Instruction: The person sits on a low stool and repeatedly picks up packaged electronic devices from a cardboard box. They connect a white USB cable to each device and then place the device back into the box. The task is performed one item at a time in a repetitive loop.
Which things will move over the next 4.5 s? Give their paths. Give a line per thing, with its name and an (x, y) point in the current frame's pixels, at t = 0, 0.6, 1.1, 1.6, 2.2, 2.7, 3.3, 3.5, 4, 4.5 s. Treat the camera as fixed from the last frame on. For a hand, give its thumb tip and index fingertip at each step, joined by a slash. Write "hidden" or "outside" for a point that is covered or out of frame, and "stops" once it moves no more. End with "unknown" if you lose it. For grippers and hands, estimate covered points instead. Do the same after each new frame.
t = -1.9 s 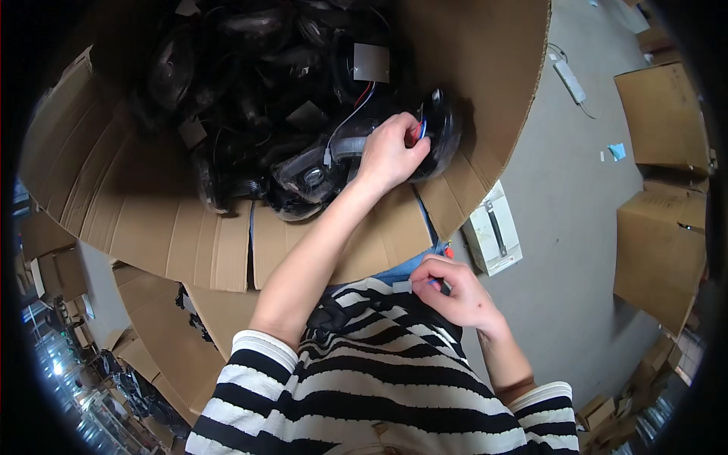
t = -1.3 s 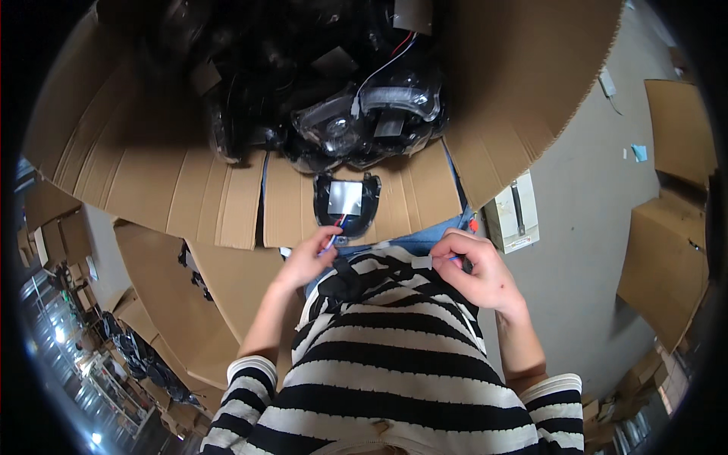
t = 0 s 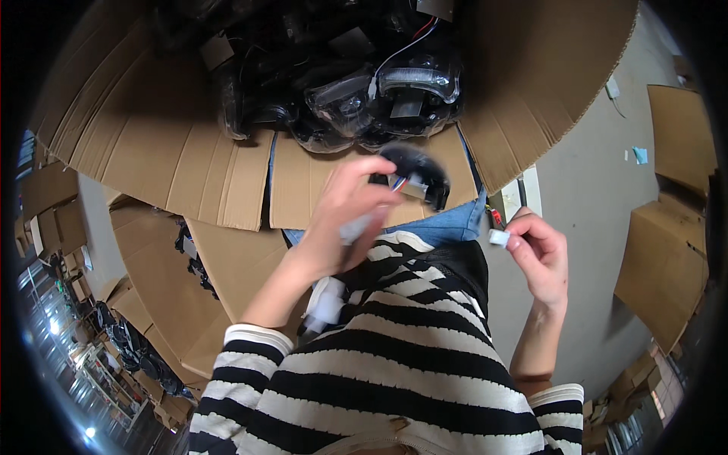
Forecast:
white test cable connector: (499, 238) (395, 269) (391, 278) (348, 303) (354, 299) (380, 290) (375, 283) (412, 268) (418, 263) (431, 247)
black headlight with clear lens and wires: (414, 176) (313, 210) (327, 220) (338, 245) (339, 239) (338, 242) (340, 237) (324, 247) (172, 265) hidden
left hand: (388, 212)/(394, 200) (290, 229)/(305, 213) (312, 279)/(323, 285) (327, 311)/(336, 311) (336, 306)/(346, 306) (325, 302)/(338, 302) (333, 303)/(338, 301) (286, 324)/(290, 321) (139, 284)/(140, 279) (380, 66)/(380, 69)
right hand: (505, 241)/(504, 241) (407, 266)/(406, 265) (404, 276)/(403, 274) (363, 301)/(360, 295) (370, 293)/(368, 289) (393, 286)/(388, 281) (398, 282)/(396, 277) (424, 267)/(422, 264) (434, 261)/(435, 258) (451, 246)/(449, 242)

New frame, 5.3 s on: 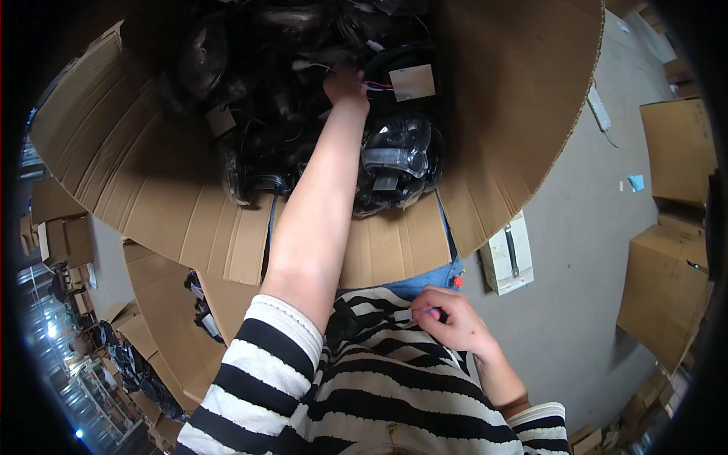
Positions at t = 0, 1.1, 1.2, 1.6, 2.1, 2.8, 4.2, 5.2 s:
white test cable connector: (404, 315) (403, 321) (409, 319) (409, 316) (411, 315) (399, 332) (341, 331) (357, 329)
black headlight with clear lens and wires: (407, 82) (417, 77) (430, 79) (429, 80) (389, 118) (288, 262) (303, 280) (297, 281)
left hand: (344, 62)/(350, 61) (378, 53)/(375, 53) (386, 53)/(386, 47) (399, 50)/(400, 60) (418, 40)/(425, 44) (339, 261)/(347, 235) (326, 333)/(333, 300) (312, 328)/(321, 327)
right hand: (419, 316)/(416, 313) (419, 320)/(418, 318) (422, 319)/(421, 316) (423, 317)/(422, 314) (426, 315)/(424, 312) (412, 331)/(411, 329) (351, 330)/(353, 330) (368, 327)/(367, 326)

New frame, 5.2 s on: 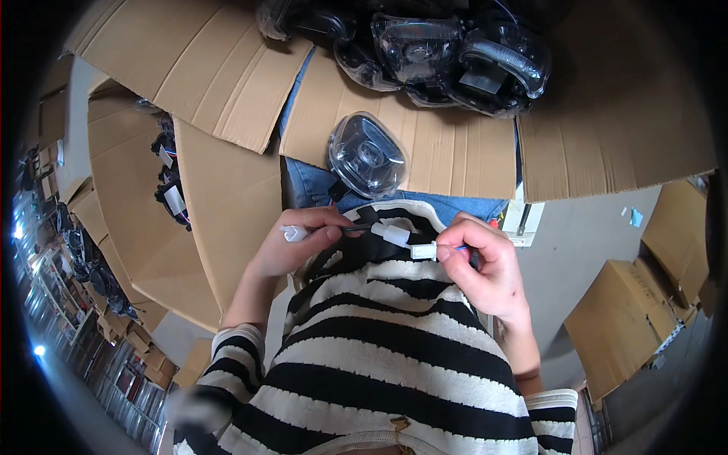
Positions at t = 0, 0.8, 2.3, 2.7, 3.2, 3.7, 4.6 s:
white test cable connector: (423, 251) (416, 260) (444, 227) (462, 235) (474, 226) (482, 235) (489, 229)
black headlight with clear lens and wires: (366, 156) (370, 154) (372, 152) (130, 194) hidden hidden hidden
black headlight with clear lens and wires: (505, 59) (505, 59) (505, 59) (505, 59) (505, 59) (501, 73) (430, 110)
left hand: (339, 231)/(350, 232) (340, 225)/(344, 238) (301, 221)/(306, 228) (56, 246)/(61, 233) (266, 82)/(256, 56) (526, 91)/(537, 47) (480, 155)/(487, 122)
right hand: (441, 253)/(441, 251) (435, 266)/(442, 260) (465, 228)/(464, 228) (480, 238)/(479, 237) (491, 235)/(489, 232) (495, 242)/(495, 237) (500, 236)/(503, 233)

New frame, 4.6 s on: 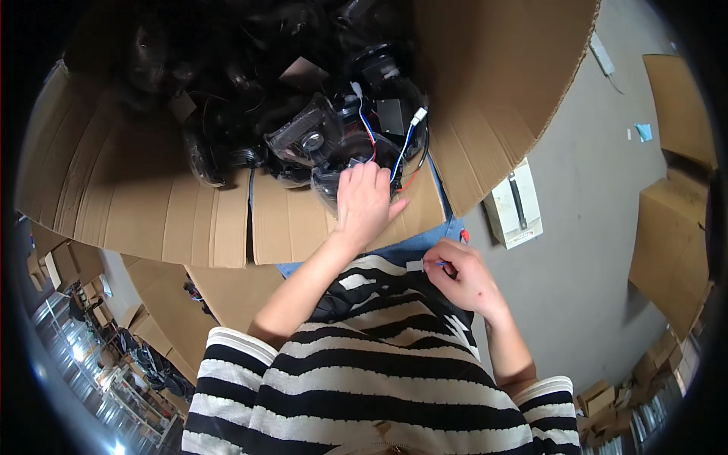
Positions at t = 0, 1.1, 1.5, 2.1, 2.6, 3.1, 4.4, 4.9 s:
white test cable connector: (414, 266) (443, 266) (436, 245) (443, 230) (452, 226) (446, 225) (479, 246) (461, 249)
black headlight with clear lens and wires: (345, 182) (335, 209) (332, 211) (334, 208) (336, 201) (335, 200) (328, 203) (201, 314)
left hand: (402, 197)/(388, 167) (419, 238)/(418, 217) (407, 243)/(423, 211) (412, 226)/(424, 192) (422, 222)/(435, 188) (429, 215)/(437, 184) (425, 239)/(432, 231) (110, 374)/(105, 356)
right hand: (429, 267)/(431, 264) (458, 268)/(458, 267) (449, 249)/(448, 248) (451, 234)/(448, 239) (459, 227)/(457, 235) (452, 230)/(447, 241) (488, 249)/(486, 257) (468, 252)/(466, 262)

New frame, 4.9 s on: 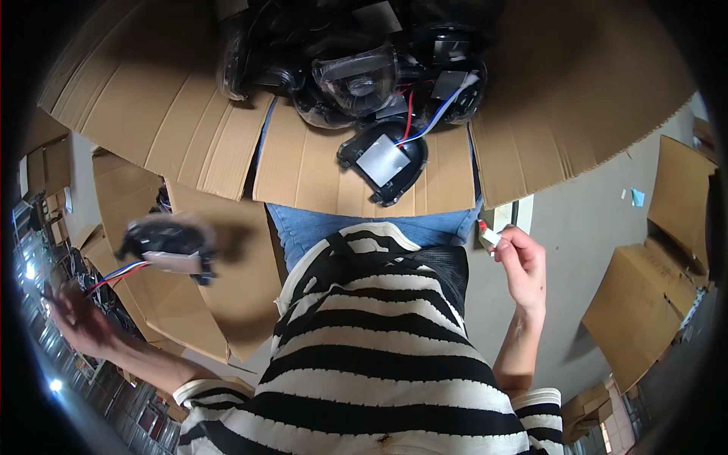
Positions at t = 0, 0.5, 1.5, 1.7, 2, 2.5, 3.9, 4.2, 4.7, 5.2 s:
white test cable connector: (491, 237) (476, 246) (390, 259) (360, 263) (323, 279) (332, 263) (369, 268) (369, 265) (370, 246) (389, 229)
black headlight with clear lens and wires: (383, 163) (383, 163) (316, 190) (308, 202) (312, 197) (314, 190) (320, 170) (323, 167) (322, 166) (311, 177)
left hand: (55, 307)/(52, 282) (149, 189)/(148, 185) (303, 228)/(308, 212) (305, 251)/(308, 234) (316, 240)/(315, 218) (312, 231)/(305, 205) (319, 264)/(331, 254) (315, 265)/(326, 259) (321, 252)/(330, 245) (248, 246)/(251, 232)
right hand: (499, 241)/(492, 251) (483, 251)/(478, 258) (409, 260)/(408, 262) (374, 266)/(377, 266) (339, 281)/(342, 278) (344, 267)/(346, 272) (382, 267)/(381, 268) (383, 264)/(382, 265) (384, 250)/(387, 251) (400, 236)/(398, 235)

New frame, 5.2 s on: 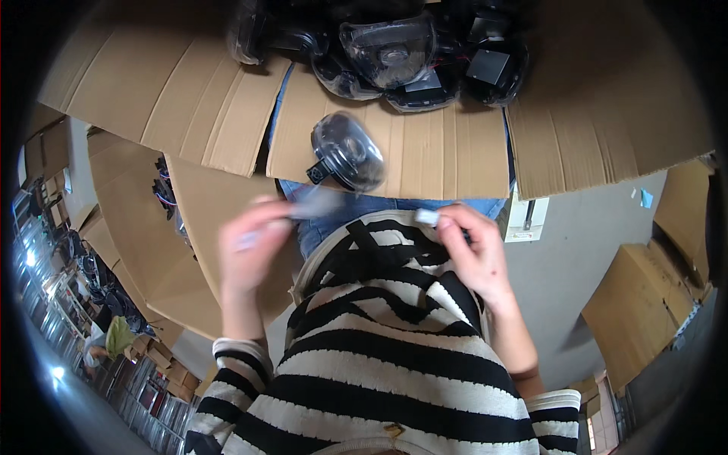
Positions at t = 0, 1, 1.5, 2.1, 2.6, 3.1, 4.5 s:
white test cable connector: (427, 216) (424, 248) (429, 242) (426, 245) (427, 254) (361, 274) (347, 239)
black headlight with clear lens and wires: (388, 52) (397, 46) (410, 107) (410, 108) (413, 127) (330, 174) (329, 176)
left hand: (265, 233)/(269, 216) (394, 50)/(384, 18) (428, 162)/(429, 140) (414, 73)/(403, 80) (383, 173)/(393, 171) (314, 221)/(313, 201) (302, 247)/(310, 234)
right hand: (439, 225)/(436, 224) (442, 248)/(442, 244) (448, 243)/(448, 240) (443, 244)/(442, 240) (447, 254)/(447, 249) (380, 272)/(381, 264) (360, 238)/(363, 236)

